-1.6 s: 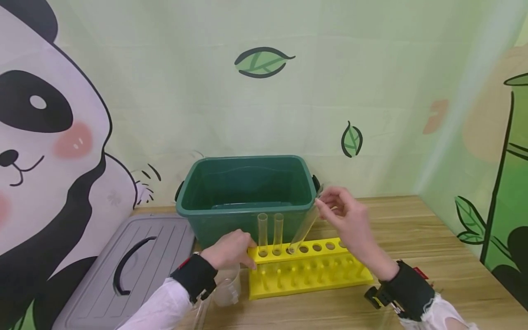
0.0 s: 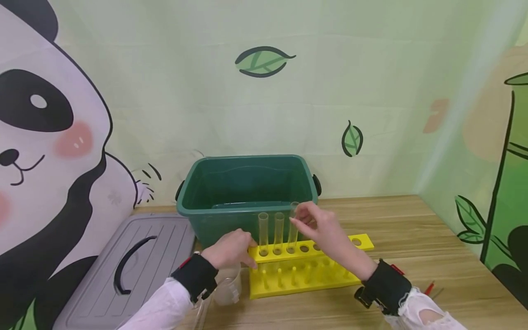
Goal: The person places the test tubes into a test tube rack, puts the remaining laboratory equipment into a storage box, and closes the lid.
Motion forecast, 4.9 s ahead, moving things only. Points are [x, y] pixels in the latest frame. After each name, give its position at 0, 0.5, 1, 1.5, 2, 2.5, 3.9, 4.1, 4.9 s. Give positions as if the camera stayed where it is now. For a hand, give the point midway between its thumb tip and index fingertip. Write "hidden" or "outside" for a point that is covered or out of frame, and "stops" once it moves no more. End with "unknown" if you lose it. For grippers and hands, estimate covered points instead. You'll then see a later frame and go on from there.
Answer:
right hand: [289, 215] [288, 219] [287, 221] [287, 222] [288, 225] [308, 212] [390, 264] unknown

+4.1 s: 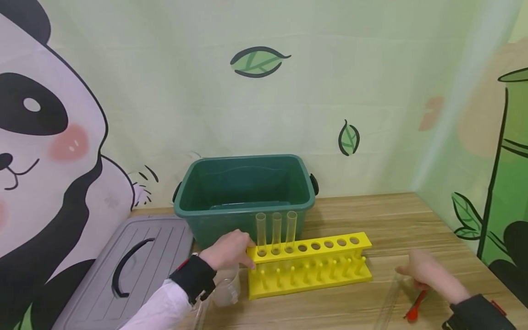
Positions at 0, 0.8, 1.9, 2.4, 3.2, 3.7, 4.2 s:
clear test tube: [388, 303] [388, 301] [386, 292] [388, 262] [360, 223] [338, 216] [322, 216]

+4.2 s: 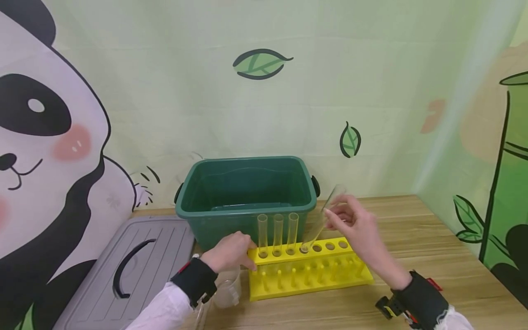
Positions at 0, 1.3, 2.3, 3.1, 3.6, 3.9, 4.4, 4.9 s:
clear test tube: [291, 244] [291, 244] [291, 244] [291, 244] [291, 244] [291, 244] [296, 243] [309, 243]
clear test tube: [323, 218] [307, 236] [305, 242] [305, 242] [305, 242] [305, 242] [310, 242] [322, 241]
clear test tube: [263, 246] [263, 246] [263, 246] [263, 246] [263, 246] [263, 246] [268, 247] [280, 246]
clear test tube: [277, 245] [277, 245] [277, 245] [277, 245] [277, 245] [277, 245] [282, 245] [295, 244]
yellow test tube rack: [311, 266] [311, 266] [311, 266] [311, 266] [311, 266] [311, 267] [317, 267] [327, 266]
left hand: [256, 254] [256, 254] [256, 254] [256, 254] [256, 254] [255, 254] [260, 255] [270, 256]
right hand: [320, 208] [301, 221] [299, 227] [302, 231] [320, 235] [322, 242] [326, 246] [337, 244]

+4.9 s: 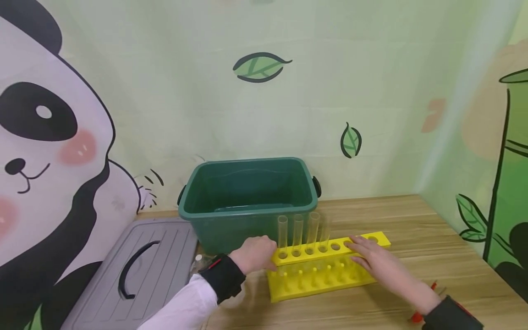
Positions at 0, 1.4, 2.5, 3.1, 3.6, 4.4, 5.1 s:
clear test tube: [310, 243] [361, 233] [367, 211] [365, 205] [368, 199] [367, 192] [369, 189]
clear test tube: [323, 241] [373, 230] [379, 211] [376, 205] [379, 200] [377, 193] [378, 190]
clear test tube: [282, 247] [337, 236] [342, 212] [342, 205] [345, 199] [348, 193] [349, 189]
clear test tube: [297, 245] [350, 234] [355, 211] [353, 204] [357, 198] [358, 192] [360, 189]
yellow test tube rack: [329, 266] [376, 252] [381, 233] [380, 226] [382, 219] [382, 211] [383, 209]
left hand: [272, 256] [318, 243] [332, 233] [333, 226] [333, 219] [335, 214] [361, 221]
right hand: [339, 245] [378, 230] [385, 218] [384, 212] [383, 204] [384, 200] [384, 198]

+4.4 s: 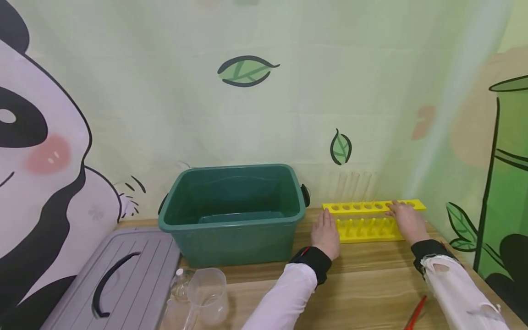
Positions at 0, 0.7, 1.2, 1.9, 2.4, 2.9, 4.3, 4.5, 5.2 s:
clear test tube: [337, 204] [338, 202] [338, 184] stops
clear test tube: [346, 204] [348, 202] [349, 184] stops
green plastic storage box: [233, 214] [233, 214] [233, 214] [233, 214] [237, 219] [248, 227] [297, 256] [304, 257] [311, 260]
left hand: [325, 222] [351, 231] [322, 225] [181, 203] [173, 213] [181, 206] [216, 222] [220, 228] [224, 244]
right hand: [374, 207] [375, 206] [364, 190] [300, 208] [291, 227] [295, 248] [352, 278] [363, 258] [371, 231]

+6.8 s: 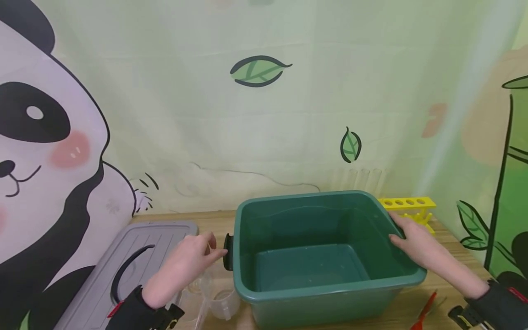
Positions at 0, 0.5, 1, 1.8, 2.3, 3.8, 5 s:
clear plastic measuring cup: [222, 292] [222, 292] [221, 292] [219, 288] [206, 272] [205, 207] [270, 223]
left hand: [223, 246] [217, 268] [222, 271] [223, 268] [211, 255] [209, 190] [270, 208]

